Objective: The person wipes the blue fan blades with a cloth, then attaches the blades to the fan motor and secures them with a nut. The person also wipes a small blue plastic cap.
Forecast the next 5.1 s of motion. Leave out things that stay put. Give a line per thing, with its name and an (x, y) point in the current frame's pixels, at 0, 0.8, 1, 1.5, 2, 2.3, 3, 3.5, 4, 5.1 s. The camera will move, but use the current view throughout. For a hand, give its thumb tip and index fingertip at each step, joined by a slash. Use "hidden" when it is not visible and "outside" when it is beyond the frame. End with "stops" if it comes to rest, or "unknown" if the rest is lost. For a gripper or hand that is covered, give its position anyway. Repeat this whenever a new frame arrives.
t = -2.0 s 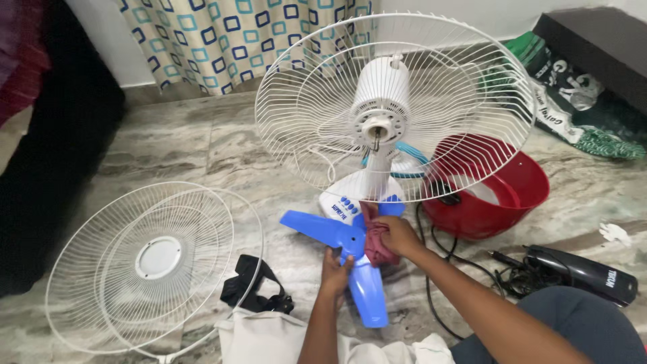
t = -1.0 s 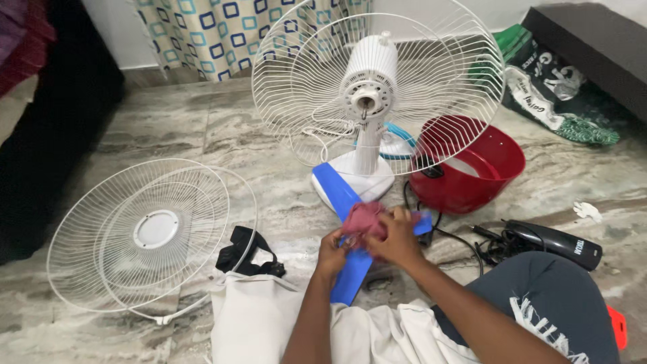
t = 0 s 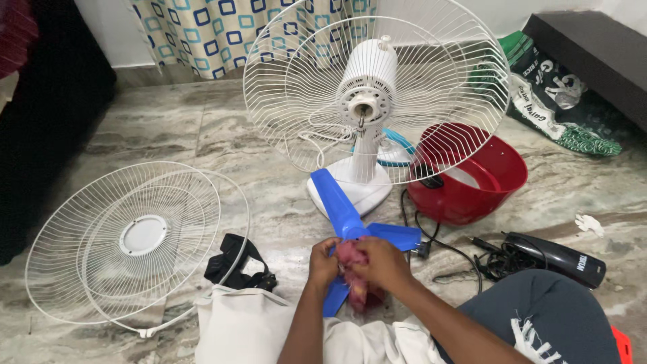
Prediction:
pinkish-red cloth: (354, 266) (352, 254) (372, 263) (371, 244) (363, 249) (351, 264) (352, 271) (350, 285) (355, 274) (355, 270)
left hand: (343, 254)/(347, 242) (339, 261)/(341, 246) (339, 259)/(334, 238) (332, 259)/(327, 262) (295, 244)/(331, 258) (291, 247)/(329, 258) (289, 245)/(326, 257) (286, 247)/(324, 258) (283, 250)/(323, 259) (296, 241)/(329, 249)
right hand: (356, 262)/(361, 247) (359, 277)/(343, 244) (366, 252)/(358, 226) (364, 259)/(355, 238) (347, 267)/(335, 255) (352, 283)/(328, 265) (335, 292)/(333, 277) (334, 305)/(320, 276) (340, 303)/(325, 272) (337, 288)/(324, 274)

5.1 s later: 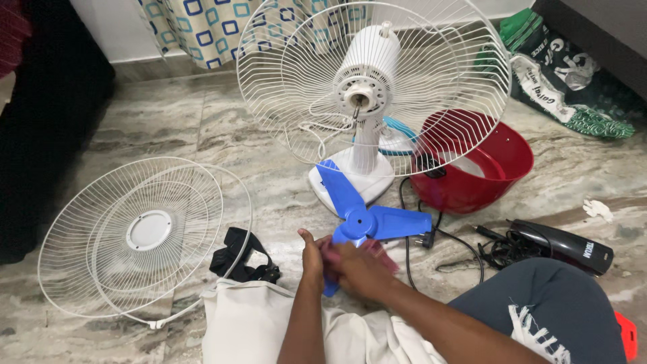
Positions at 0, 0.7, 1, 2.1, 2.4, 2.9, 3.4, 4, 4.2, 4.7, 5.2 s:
pinkish-red cloth: (359, 259) (377, 214) (364, 215) (361, 230) (367, 221) (364, 238) (372, 221) (364, 232) (376, 222) (387, 245) (379, 243)
left hand: (301, 231)/(334, 238) (301, 231)/(333, 238) (303, 228)/(333, 236) (301, 228)/(334, 236) (301, 228)/(334, 236) (300, 227)/(337, 233) (307, 225)/(333, 237) (332, 248)/(327, 231) stops
right hand: (341, 276)/(328, 263) (364, 236)/(363, 213) (362, 234)/(354, 219) (353, 245)/(345, 233) (358, 237)/(350, 217) (348, 257)/(332, 244) (356, 239)/(353, 217) (349, 246)/(346, 228) (366, 237)/(365, 221) (379, 220)/(379, 217) (376, 220)/(379, 206)

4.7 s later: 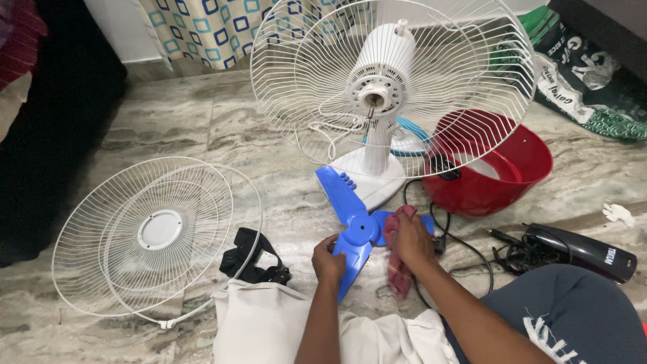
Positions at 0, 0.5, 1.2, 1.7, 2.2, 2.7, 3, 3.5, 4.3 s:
pinkish-red cloth: (398, 251) (390, 249) (400, 255) (415, 246) (415, 251) (386, 244) (377, 238) (382, 237) (384, 242)
left hand: (342, 254)/(336, 237) (342, 253)/(335, 236) (343, 254)/(336, 236) (344, 253)/(336, 236) (345, 253)/(338, 236) (344, 253)/(337, 237) (345, 255)/(337, 237) (337, 254)/(336, 235) (337, 242)/(333, 223)
right hand: (390, 225)/(389, 222) (387, 225)/(389, 211) (398, 236)/(397, 227) (417, 223)/(414, 218) (422, 214)/(421, 208) (381, 230)/(380, 211) (370, 251)/(358, 237) (375, 234)/(375, 214) (380, 228)/(381, 210)

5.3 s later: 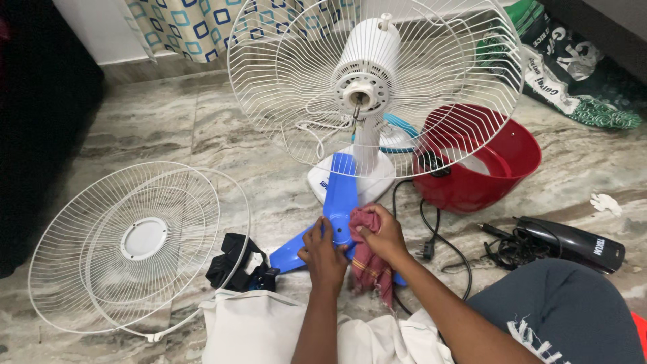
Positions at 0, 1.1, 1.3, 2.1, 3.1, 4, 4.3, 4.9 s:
pinkish-red cloth: (369, 253) (378, 246) (377, 235) (378, 224) (368, 223) (368, 223) (395, 229) (388, 245)
left hand: (346, 249)/(327, 220) (365, 273)/(348, 222) (368, 274)/(348, 222) (368, 268)/(334, 225) (361, 273)/(340, 226) stops
right hand: (360, 230)/(366, 213) (369, 225)/(376, 205) (383, 231)/(372, 206) (370, 227)/(371, 196) (366, 242)/(353, 221) (376, 240)/(355, 222) (391, 221)/(379, 198) (376, 242)/(371, 223)

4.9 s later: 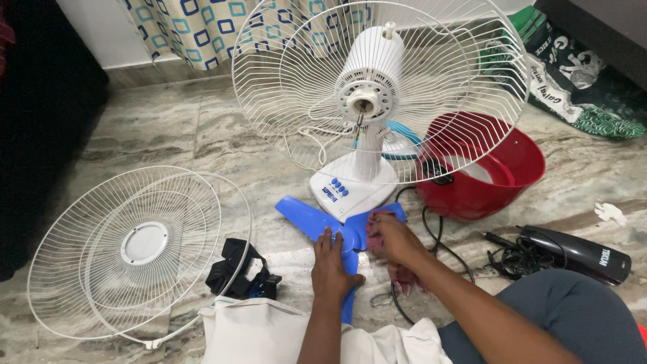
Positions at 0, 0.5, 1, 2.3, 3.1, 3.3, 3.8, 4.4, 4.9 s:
blue three-blade fan propeller: (345, 236) (343, 232) (354, 229) (348, 251) (342, 239) (343, 241) stops
pinkish-red cloth: (389, 253) (393, 236) (401, 259) (390, 297) (391, 250) (381, 246) (382, 247) (391, 265) (403, 266)
left hand: (364, 283)/(338, 233) (356, 272)/(338, 221) (351, 264)/(366, 228) (327, 260)/(328, 237) (357, 274)/(341, 226) (356, 278)/(342, 233) stops
right hand: (377, 250)/(373, 231) (380, 226)/(382, 214) (377, 230)/(377, 215) (374, 262)/(375, 263) (386, 216)/(388, 213) (376, 225)/(374, 211) (375, 241)/(366, 219) (377, 248)/(373, 235) (392, 236)/(391, 230)

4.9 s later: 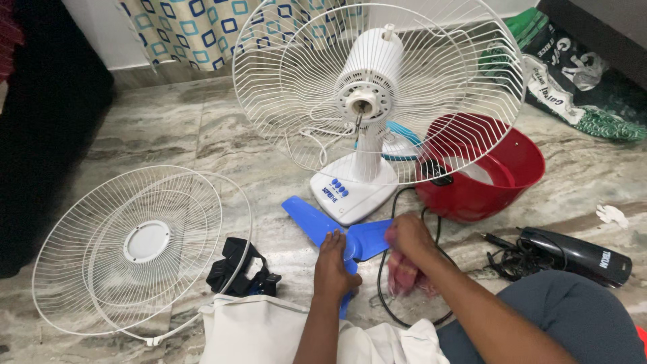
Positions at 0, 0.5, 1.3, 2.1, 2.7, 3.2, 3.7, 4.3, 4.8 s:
blue three-blade fan propeller: (347, 242) (345, 242) (344, 243) (343, 239) (316, 236) (344, 243) (336, 250) (344, 257) (340, 257)
pinkish-red cloth: (402, 265) (394, 266) (401, 270) (399, 244) (412, 250) (461, 256) (411, 229) (352, 291) (357, 267)
left hand: (356, 278)/(341, 235) (356, 280)/(345, 238) (353, 280)/(347, 240) (357, 266)/(341, 226) (330, 261)/(321, 225) (341, 290)/(348, 233) (330, 265)/(326, 235) (316, 246)/(354, 251) (313, 251)/(331, 250)
right hand: (391, 235)/(390, 230) (381, 245)/(377, 231) (383, 235)/(385, 231) (392, 217)/(394, 208) (407, 239)/(405, 222) (450, 229)/(458, 220) (425, 225)/(431, 199) (363, 312)/(343, 291) (359, 281)/(351, 253)

